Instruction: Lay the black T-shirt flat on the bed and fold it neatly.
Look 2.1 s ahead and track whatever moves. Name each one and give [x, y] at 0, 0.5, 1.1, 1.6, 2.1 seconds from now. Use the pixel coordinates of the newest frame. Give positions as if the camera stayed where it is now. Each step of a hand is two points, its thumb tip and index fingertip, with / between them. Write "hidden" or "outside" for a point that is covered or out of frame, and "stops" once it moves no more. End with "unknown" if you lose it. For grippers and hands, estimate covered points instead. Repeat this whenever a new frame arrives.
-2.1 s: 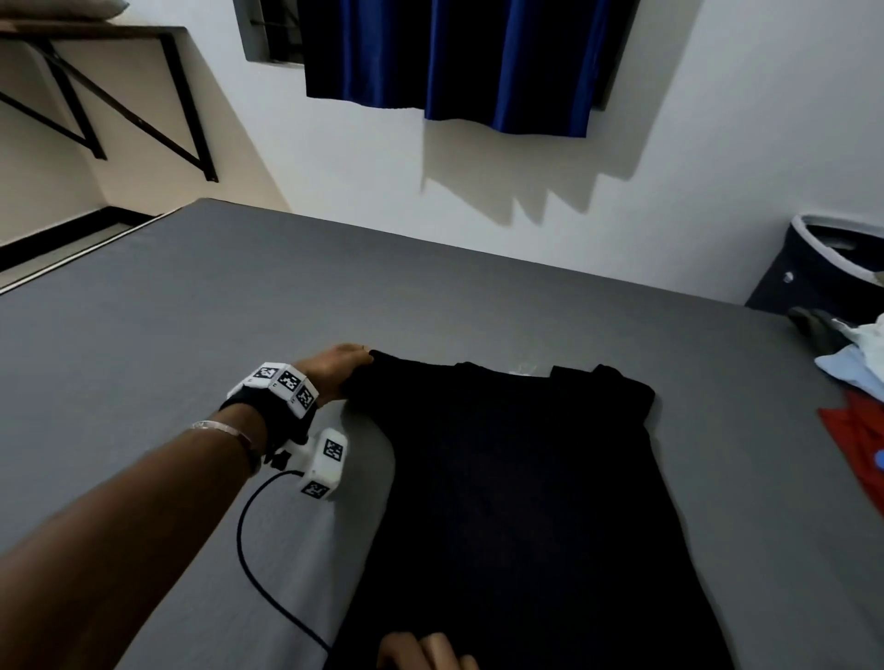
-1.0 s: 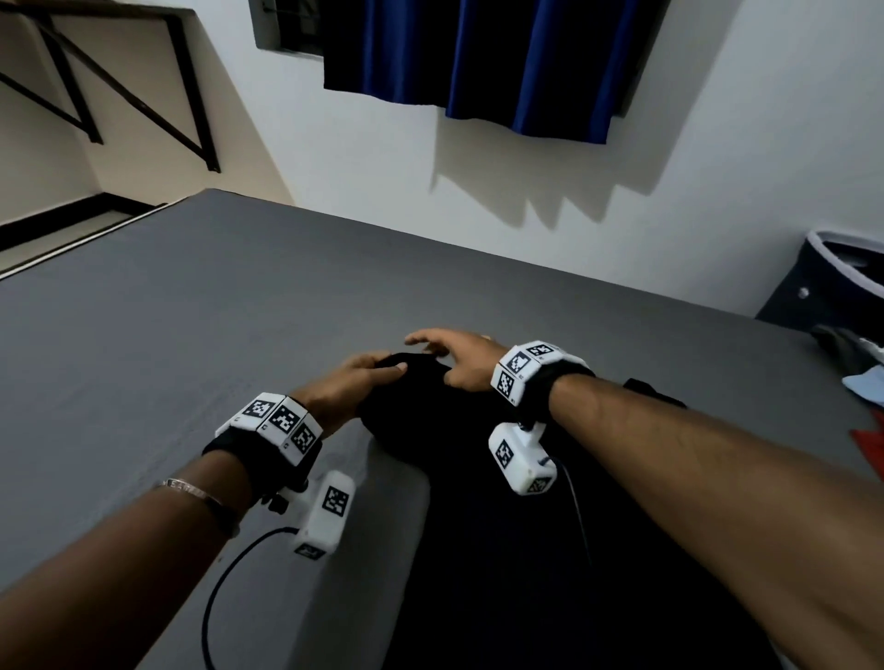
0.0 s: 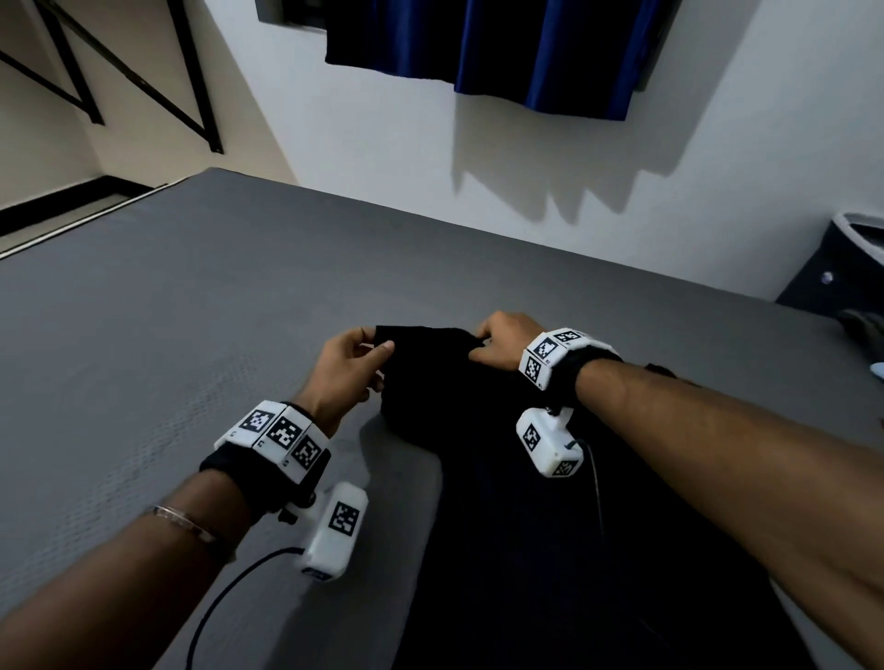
black T-shirt with white lettering: [573, 525] [571, 537] [571, 549] [589, 557] hidden
left hand: [390, 343]/[396, 343] [393, 398]/[373, 402] [435, 665]/[391, 641] outside/[426, 657] unknown
right hand: [472, 355]/[480, 355] [417, 350]/[425, 347] [407, 406]/[417, 390] [507, 366]/[522, 344] unknown

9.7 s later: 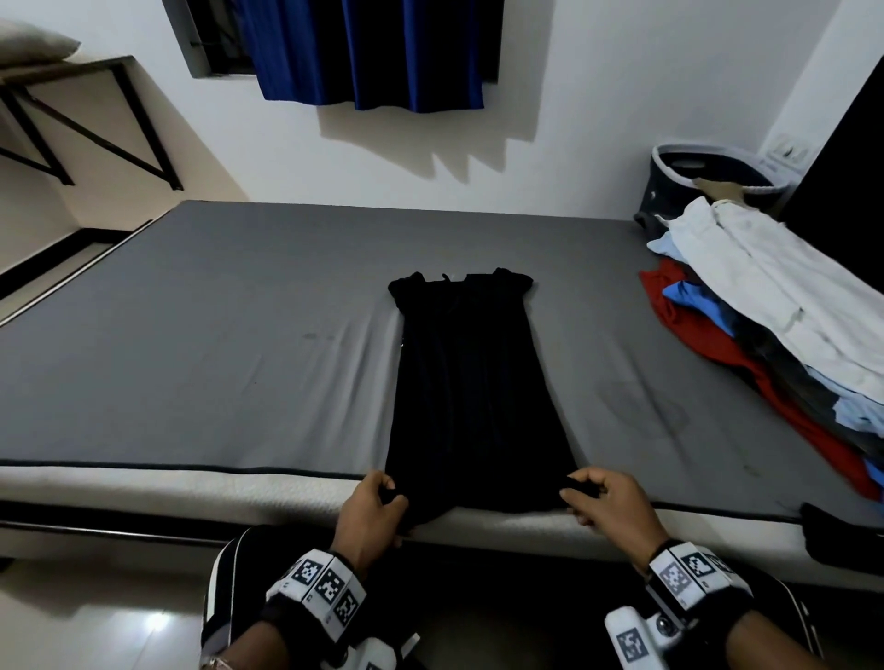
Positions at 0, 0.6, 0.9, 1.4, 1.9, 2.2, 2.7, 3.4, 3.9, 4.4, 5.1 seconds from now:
left hand: [400, 498]/[395, 494] [398, 517]/[396, 510] [426, 515]/[414, 507] [395, 486]/[398, 472] [375, 518]/[406, 513] [384, 508]/[416, 497] [398, 498]/[409, 488] [402, 408]/[401, 410] [399, 363]/[404, 366] [424, 350]/[420, 351] [415, 348]/[403, 346]
right hand: [562, 493]/[563, 488] [586, 512]/[572, 507] [562, 484]/[577, 486] [564, 472]/[567, 458] [575, 491]/[562, 484] [601, 505]/[562, 477] [611, 502]/[560, 479] [575, 417]/[560, 401] [539, 352]/[536, 356] [517, 349]/[524, 347] [527, 350]/[532, 342]

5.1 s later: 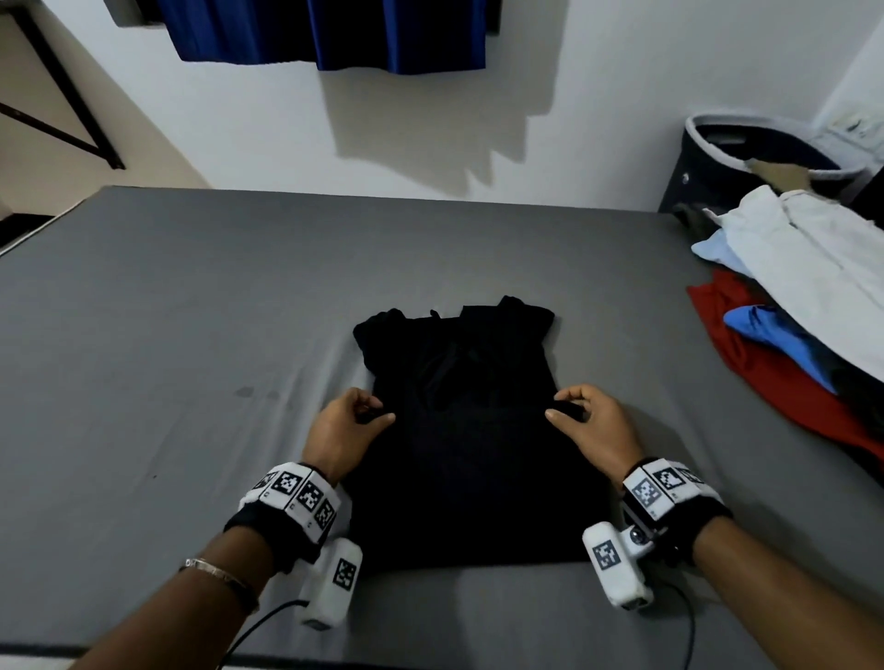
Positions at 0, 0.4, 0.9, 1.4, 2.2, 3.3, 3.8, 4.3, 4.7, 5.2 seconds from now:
black T-shirt with white lettering: [470, 439] [471, 442] [471, 444] [480, 539] [481, 516] [461, 417] stops
left hand: [391, 413]/[375, 409] [380, 439]/[347, 426] [394, 517]/[377, 542] [373, 653]/[350, 622] [366, 603]/[373, 582] [378, 367]/[368, 367] [390, 368]/[366, 357] [451, 408]/[442, 366] [440, 410]/[409, 364] [422, 406]/[404, 373]
right hand: [549, 413]/[557, 403] [563, 448]/[582, 421] [570, 505]/[587, 522] [609, 625]/[624, 599] [654, 621]/[604, 572] [542, 365]/[550, 366] [524, 371]/[540, 351] [459, 404]/[459, 367] [480, 400]/[496, 362] [506, 405]/[510, 378]

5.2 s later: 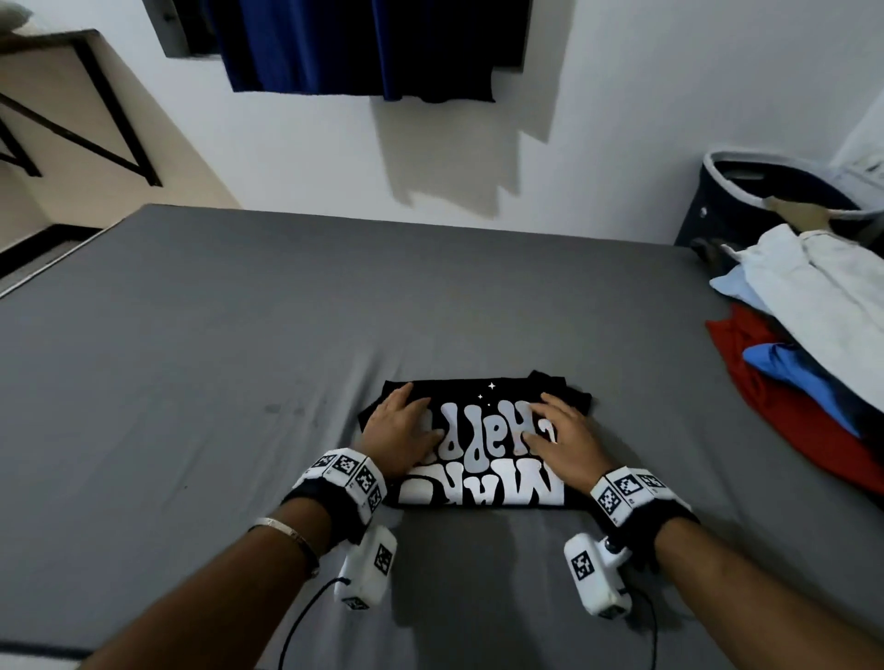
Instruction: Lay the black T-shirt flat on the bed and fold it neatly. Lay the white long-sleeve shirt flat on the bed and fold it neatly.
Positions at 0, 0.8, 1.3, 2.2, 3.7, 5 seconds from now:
black T-shirt with white lettering: [477, 442] [479, 442] [479, 444] [315, 434] outside outside
left hand: [443, 430]/[425, 396] [421, 439]/[403, 434] [425, 422]/[414, 429] [246, 433]/[245, 410] outside [373, 474]/[381, 472]
right hand: [525, 433]/[529, 405] [538, 438]/[546, 443] [542, 430]/[543, 432] [408, 409]/[405, 388] [109, 400]/[121, 381] [529, 498]/[522, 459]

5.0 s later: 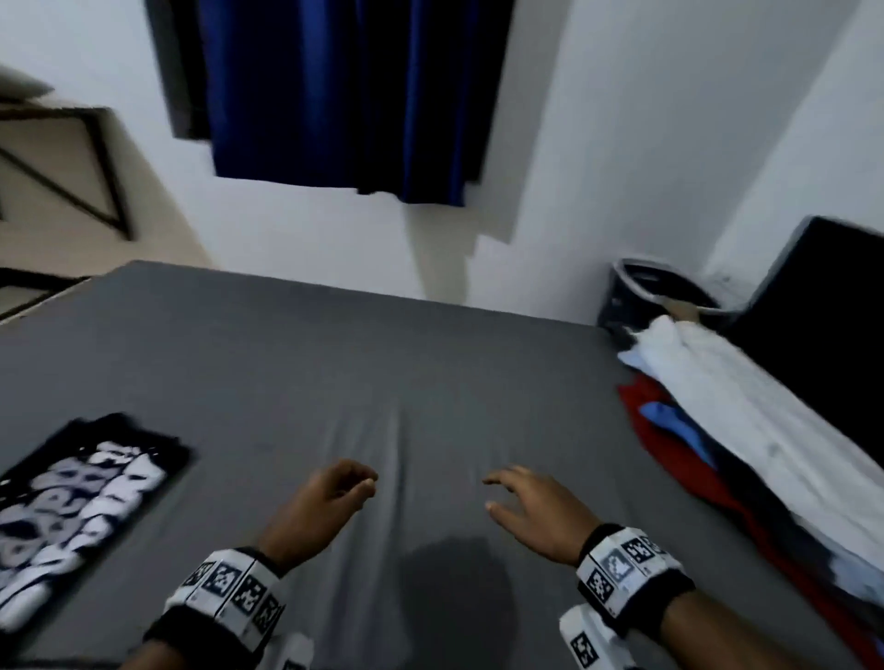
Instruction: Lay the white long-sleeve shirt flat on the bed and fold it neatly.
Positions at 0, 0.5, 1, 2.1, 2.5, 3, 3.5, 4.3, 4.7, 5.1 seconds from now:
white long-sleeve shirt with panther print: [767, 428] [767, 428] [780, 451] [742, 415] [715, 388] [657, 392] [616, 263] [550, 330] [538, 333] [518, 374]
left hand: [372, 485]/[378, 483] [692, 503]/[702, 504] [823, 555]/[826, 556] [823, 433]/[795, 441] [747, 357]/[767, 343] [798, 293]/[762, 237] outside outside outside outside
right hand: [489, 501]/[483, 476] [795, 545]/[795, 524] outside [868, 514]/[863, 516] outside [878, 355]/outside outside outside outside outside

